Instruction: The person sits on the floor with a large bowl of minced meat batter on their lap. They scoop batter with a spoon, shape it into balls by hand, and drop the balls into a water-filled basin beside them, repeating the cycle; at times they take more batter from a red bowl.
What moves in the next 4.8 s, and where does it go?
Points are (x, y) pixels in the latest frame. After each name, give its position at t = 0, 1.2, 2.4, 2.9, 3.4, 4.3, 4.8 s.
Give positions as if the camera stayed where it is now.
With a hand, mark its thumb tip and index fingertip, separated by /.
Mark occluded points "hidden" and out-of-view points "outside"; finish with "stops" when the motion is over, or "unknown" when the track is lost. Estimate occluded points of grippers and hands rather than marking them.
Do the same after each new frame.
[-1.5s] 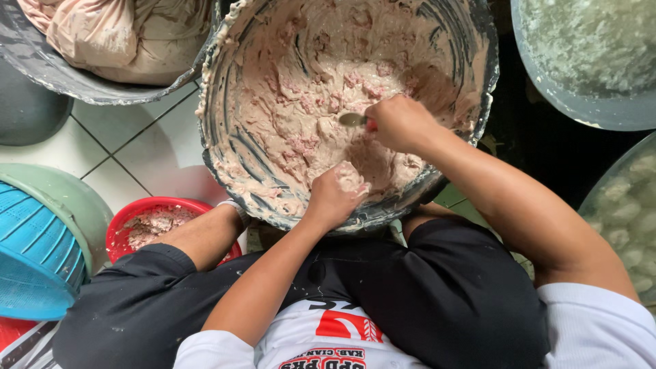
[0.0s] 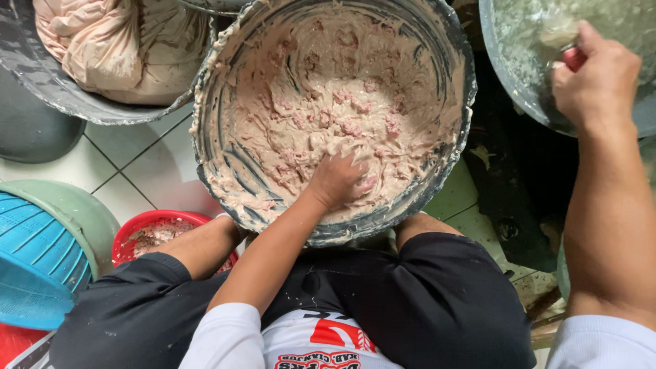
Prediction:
metal spoon with red handle: (568, 49) (579, 63) (474, 117) (597, 63) (406, 166) (607, 43) (408, 164)
left hand: (372, 181)/(365, 163) (386, 188)/(374, 173) (378, 184)/(363, 172) (385, 159)/(368, 143) (396, 175)/(379, 161) (383, 149)/(368, 132) (398, 176)/(383, 158)
right hand: (562, 66)/(572, 48) (579, 80)/(582, 43) (481, 135)/(470, 121) (589, 94)/(614, 51) (417, 186)/(406, 160) (592, 64)/(615, 20) (421, 179)/(413, 158)

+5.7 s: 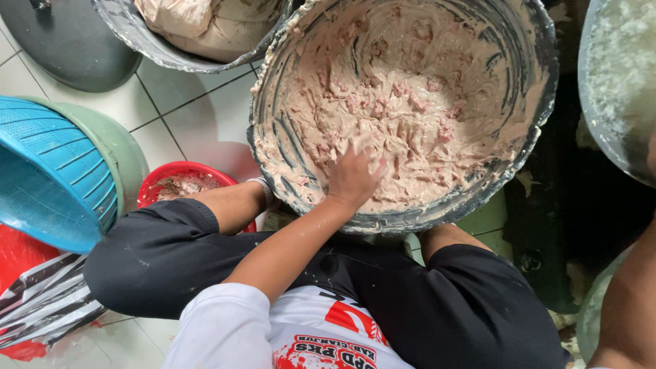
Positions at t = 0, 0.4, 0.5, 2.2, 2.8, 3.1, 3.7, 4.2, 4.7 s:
metal spoon with red handle: (581, 125) (647, 100) (640, 110) hidden (443, 173) (448, 183) (502, 156) (557, 128) (440, 185)
raw meatball: hidden hidden hidden hidden (413, 170) (435, 170) hidden hidden hidden
raw meatball: hidden hidden hidden hidden hidden hidden hidden (406, 156) (423, 170)
left hand: (385, 160)/(371, 150) (414, 171)/(397, 155) (422, 171)/(408, 156) (363, 174)/(351, 161) (426, 180)/(410, 154) (421, 183)/(416, 166) (380, 153)/(365, 146) (425, 170)/(415, 150) (432, 176)/(426, 164)
right hand: (626, 104)/(632, 103) (616, 124)/(630, 117) (615, 130)/(631, 120) unknown

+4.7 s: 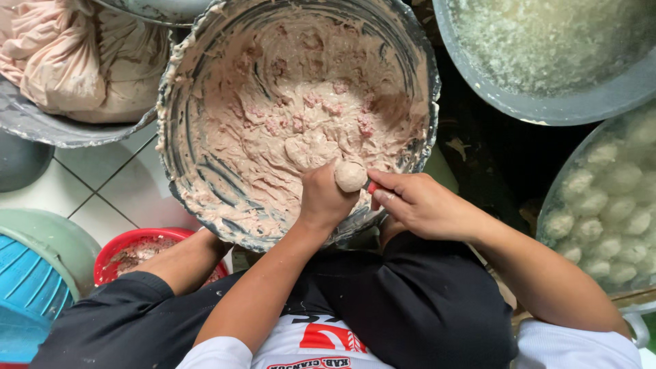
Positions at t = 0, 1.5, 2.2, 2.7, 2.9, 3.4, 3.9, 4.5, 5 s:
metal spoon with red handle: (367, 186) (437, 116) (363, 177) (513, 41) (523, 40) (239, 234) (325, 148) (358, 171) (507, 23)
raw meatball: hidden (326, 158) (347, 168) hidden hidden hidden hidden hidden hidden
left hand: (363, 177)/(353, 167) (347, 164)/(338, 151) (352, 172)/(342, 157) (318, 137)/(299, 132) (322, 120)/(298, 105) (349, 148)/(342, 146) (343, 150)/(341, 149) (353, 164)/(341, 159) (306, 174)/(279, 156)
right hand: (377, 193)/(363, 174) (440, 134)/(447, 118) (371, 186)/(357, 178) (512, 54)/(529, 14) (516, 67)/(532, 27) (311, 251)/(260, 184) (368, 210)/(347, 157) (364, 181)/(346, 170) (501, 47)/(517, 2)

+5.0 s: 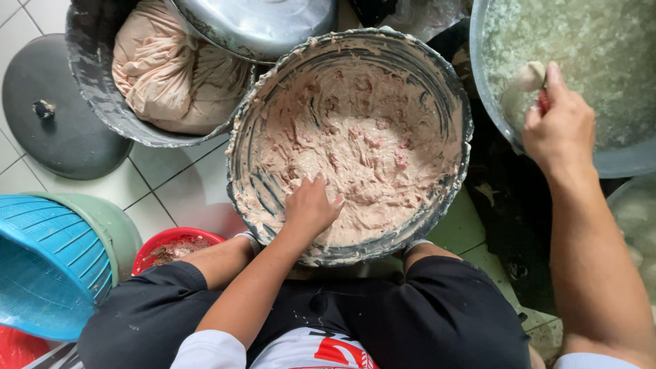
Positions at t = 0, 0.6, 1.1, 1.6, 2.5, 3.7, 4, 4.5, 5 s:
metal spoon with red handle: (539, 87) (544, 105) (475, 153) (440, 174) (409, 179) (571, 89) (560, 120) (528, 144) (426, 172)
left hand: (343, 199)/(320, 180) (281, 200)/(260, 188) (366, 208)/(338, 208) (332, 154)/(318, 164) (390, 181)/(377, 174) (313, 130)/(304, 140) (364, 144)/(352, 138) (376, 170)/(370, 168) (392, 181)/(379, 171)
right hand: (533, 107)/(549, 71) (539, 125)/(550, 106) (467, 165)/(479, 140) (435, 188)/(441, 160) (417, 193)/(414, 176) (552, 112)/(581, 86) (546, 140)/(569, 121) (519, 158)/(538, 138) (435, 189)/(432, 176)

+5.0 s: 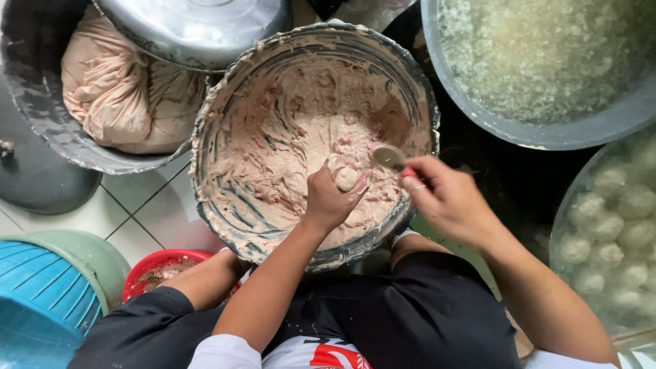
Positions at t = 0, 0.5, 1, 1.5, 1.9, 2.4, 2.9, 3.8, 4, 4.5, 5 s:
metal spoon with red handle: (398, 164) (376, 189) (505, 77) (469, 124) (390, 178) (495, 101) (512, 113) (397, 198) (434, 154) (542, 75) (406, 171)
raw meatball: (346, 178) (361, 180) hidden hidden hidden hidden hidden hidden hidden hidden hidden
raw meatball: hidden hidden hidden hidden (371, 175) (488, 80) hidden hidden hidden hidden hidden
raw meatball: hidden hidden hidden hidden hidden hidden hidden (383, 188) (422, 138) hidden hidden
left hand: (366, 176)/(352, 167) (366, 184)/(354, 170) (358, 163)/(344, 156) (370, 170)/(361, 167) (385, 180)/(376, 168) (368, 187)/(353, 178) (384, 186)/(372, 179) (390, 194)/(380, 181) (375, 192)/(358, 179) (384, 184)/(376, 169) (389, 180)/(377, 164)
right hand: (408, 181)/(404, 167) (383, 195)/(367, 190) (507, 89)/(522, 54) (467, 141)/(467, 129) (397, 194)/(387, 157) (487, 114)/(485, 89) (508, 130)/(517, 101) (404, 204)/(389, 197) (442, 162)/(430, 155) (535, 99)/(550, 67) (418, 187)/(411, 164)

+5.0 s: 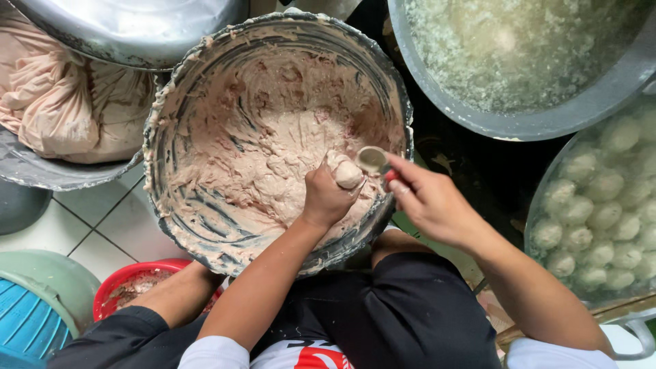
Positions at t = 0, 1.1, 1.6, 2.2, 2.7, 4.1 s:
metal spoon with red handle: (380, 167) (506, 85) (431, 141) (383, 168) (509, 57) (369, 177)
raw meatball: hidden hidden (347, 168) (367, 159) hidden hidden
left hand: (364, 176)/(351, 160) (365, 155)/(354, 142) (365, 166)/(354, 166) (358, 174)/(339, 155) (340, 129)/(329, 122) (364, 169)/(349, 160)
right hand: (393, 184)/(385, 159) (506, 108)/(515, 78) (438, 157)/(433, 147) (391, 173)/(379, 175) (496, 83)/(518, 44) (373, 180)/(362, 187)

